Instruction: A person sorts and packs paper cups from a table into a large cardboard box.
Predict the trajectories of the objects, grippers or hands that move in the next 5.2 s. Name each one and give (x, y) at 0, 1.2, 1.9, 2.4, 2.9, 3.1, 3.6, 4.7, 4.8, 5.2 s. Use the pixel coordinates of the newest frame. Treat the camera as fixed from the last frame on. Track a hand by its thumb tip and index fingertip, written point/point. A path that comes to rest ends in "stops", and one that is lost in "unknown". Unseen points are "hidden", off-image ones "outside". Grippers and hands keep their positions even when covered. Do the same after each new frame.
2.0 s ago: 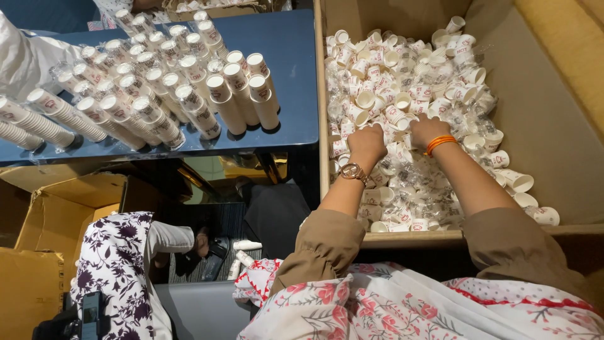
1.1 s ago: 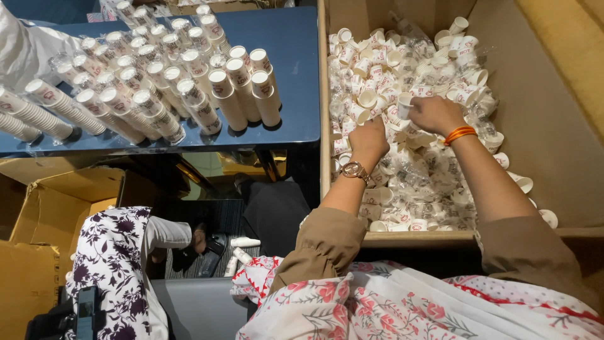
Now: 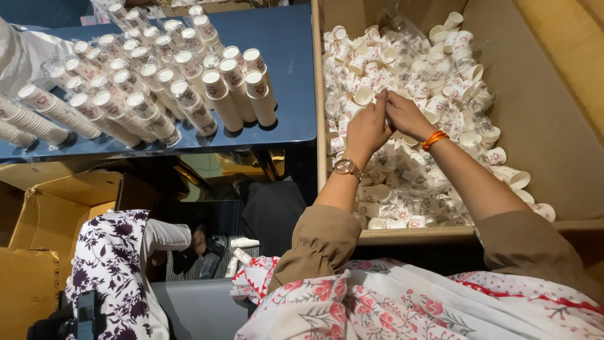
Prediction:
stack of nested paper cups: (385, 113) (392, 122) (394, 127) (395, 126) (397, 126) (396, 125) (396, 125) (387, 112) stops
left hand: (394, 125)/(386, 88) (400, 130)/(388, 94) (402, 136)/(385, 124) (400, 138)/(385, 124) (399, 138)/(385, 125) (398, 138)/(384, 125) (399, 137)/(384, 124) (393, 123)/(371, 88) (392, 123)/(375, 94) (389, 123)/(376, 99)
right hand: (385, 102)/(382, 104) (389, 109)/(387, 114) (420, 127)/(420, 112) (415, 136)/(408, 129) (422, 135)/(418, 130) (412, 140)/(406, 131) (405, 145)/(406, 143) (397, 93)/(398, 95) (391, 101)/(391, 104) (385, 106)/(386, 113)

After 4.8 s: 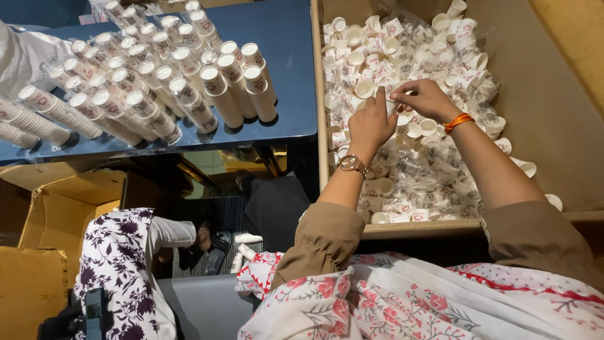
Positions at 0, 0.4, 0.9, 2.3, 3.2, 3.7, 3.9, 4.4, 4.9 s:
stack of nested paper cups: (390, 108) (388, 109) (389, 108) (388, 109) (388, 109) (386, 109) (388, 113) (394, 119) (396, 120)
white paper cup with red print: hidden hidden hidden (419, 96) (419, 96) (412, 96) (400, 115) (402, 118) hidden
left hand: (395, 117)/(378, 87) (393, 117)/(379, 92) (393, 117)/(378, 98) (393, 121)/(379, 105) (392, 122)/(379, 106) (388, 121)/(376, 105) (392, 122)/(380, 96) (404, 132)/(396, 110) (403, 133)/(395, 113)
right hand: (394, 95)/(394, 97) (388, 100)/(389, 107) (388, 95)/(388, 106) (398, 148)/(400, 149) (401, 143)/(402, 142) (422, 102)/(420, 102) (408, 115)/(403, 119) (396, 120)/(390, 124) (393, 126)/(390, 129)

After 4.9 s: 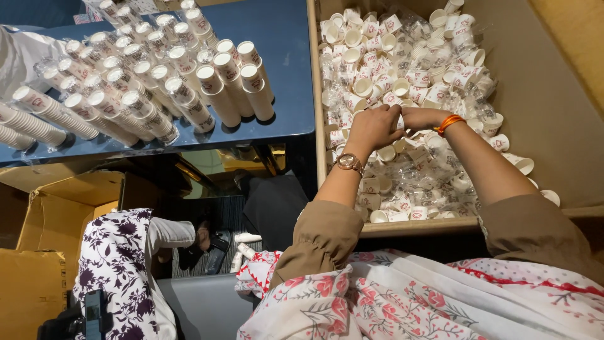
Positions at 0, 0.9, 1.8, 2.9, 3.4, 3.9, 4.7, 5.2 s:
stack of nested paper cups: (396, 120) (379, 101) (381, 107) (389, 103) (380, 105) (370, 98) (374, 105) (379, 106)
left hand: (403, 132)/(395, 113) (394, 101)/(365, 90) (390, 115)/(371, 99) (399, 112)/(381, 82) (382, 111)/(369, 85) (383, 102)/(361, 91) (386, 106)/(363, 95) (386, 111)/(367, 96)
right hand: (393, 126)/(391, 129) (374, 165)/(363, 165) (392, 165)/(399, 142) (399, 71)/(396, 86) (378, 95)/(380, 109) (370, 157)/(369, 156) (378, 187)/(365, 185) (394, 145)/(380, 139)

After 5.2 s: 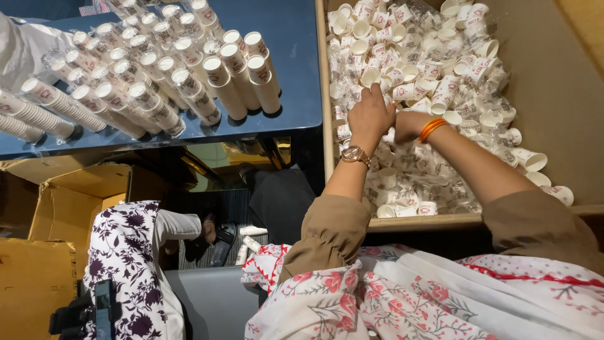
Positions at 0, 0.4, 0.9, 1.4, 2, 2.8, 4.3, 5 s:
right hand: (401, 141)/(386, 134) (392, 89)/(386, 77) (391, 82)/(398, 87) (385, 84)/(384, 98) (374, 168)/(368, 162) (396, 151)/(396, 149) (379, 120)/(375, 124) (403, 143)/(388, 135)

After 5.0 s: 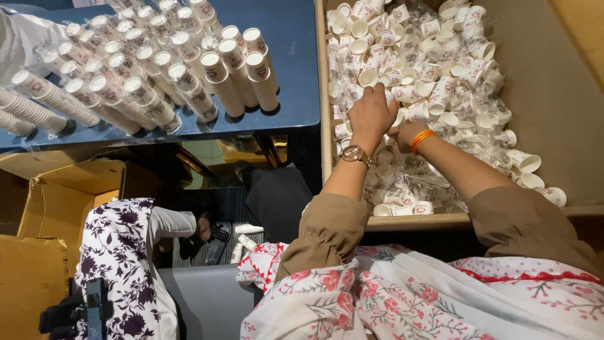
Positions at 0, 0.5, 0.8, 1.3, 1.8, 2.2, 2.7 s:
white paper cup with red print: hidden hidden hidden hidden hidden (406, 109) (403, 91)
right hand: (402, 143)/(387, 135) (398, 147)/(381, 137) (406, 135)/(393, 124) (397, 144)/(377, 140) (400, 142)/(400, 143) (412, 104)/(405, 99) (403, 85)/(395, 84)

